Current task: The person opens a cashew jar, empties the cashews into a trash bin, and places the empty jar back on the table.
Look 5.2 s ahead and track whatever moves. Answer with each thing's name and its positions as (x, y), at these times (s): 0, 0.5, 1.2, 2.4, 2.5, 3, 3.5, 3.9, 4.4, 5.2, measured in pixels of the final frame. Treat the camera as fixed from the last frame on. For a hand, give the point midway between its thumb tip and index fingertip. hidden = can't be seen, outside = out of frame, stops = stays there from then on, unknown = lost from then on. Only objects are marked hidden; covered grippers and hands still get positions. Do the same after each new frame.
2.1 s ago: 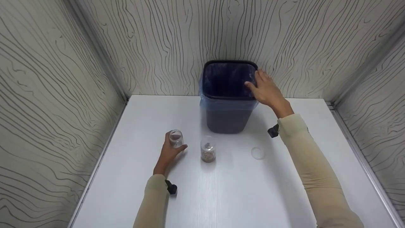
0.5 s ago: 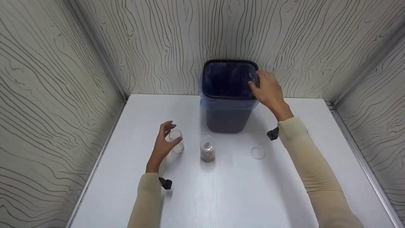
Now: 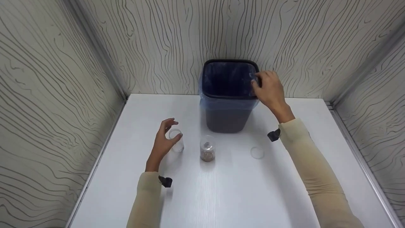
left hand: (183, 132) (189, 131) (198, 138) (206, 147) (207, 148) (210, 150) (214, 152) stops
right hand: (259, 84) (257, 90) (243, 111) (218, 136) (216, 138) (211, 143) (208, 148) stops

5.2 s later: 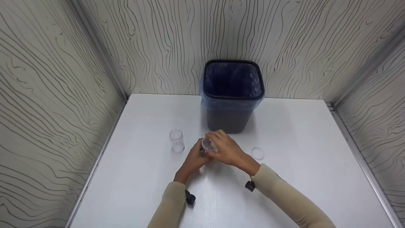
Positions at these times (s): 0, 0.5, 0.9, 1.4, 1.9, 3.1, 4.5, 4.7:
clear jar of cashews: (206, 149) (208, 146) (209, 144) (211, 141) (213, 138) (216, 136) stops
clear round jar lid: (209, 144) (213, 141) (215, 138) (216, 136) (218, 132) (223, 132) (225, 128) (225, 128)
left hand: (216, 151) (219, 149) (220, 147) (221, 145) (220, 143) (223, 141) stops
right hand: (210, 149) (213, 145) (215, 143) (216, 140) (218, 137) (226, 129) (225, 133) (225, 133)

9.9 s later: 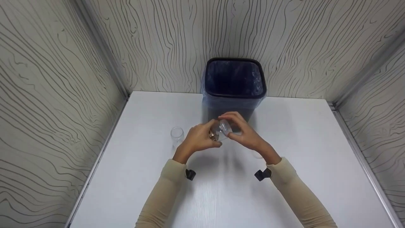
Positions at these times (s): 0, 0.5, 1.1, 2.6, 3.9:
right hand: (228, 132) (230, 123) (230, 126) (228, 129) (228, 132)

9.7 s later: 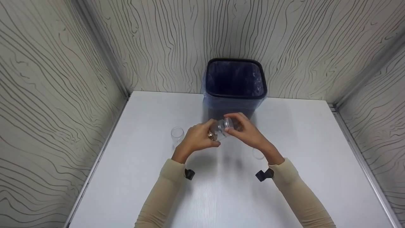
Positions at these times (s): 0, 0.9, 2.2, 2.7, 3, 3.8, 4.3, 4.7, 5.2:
clear jar of cashews: (217, 130) (217, 128) (216, 126) (216, 126) (216, 125) (216, 123) (215, 121) (215, 118) (215, 116)
clear round jar lid: (229, 124) (232, 122) (235, 124) (236, 125) (237, 125) (236, 127) (236, 130) stops
left hand: (224, 139) (224, 139) (223, 137) (222, 136) (222, 136) (221, 132) (220, 129) (219, 127) (219, 124)
right hand: (229, 129) (233, 127) (238, 129) (238, 130) (239, 130) (239, 133) (238, 135) (239, 136) (240, 138)

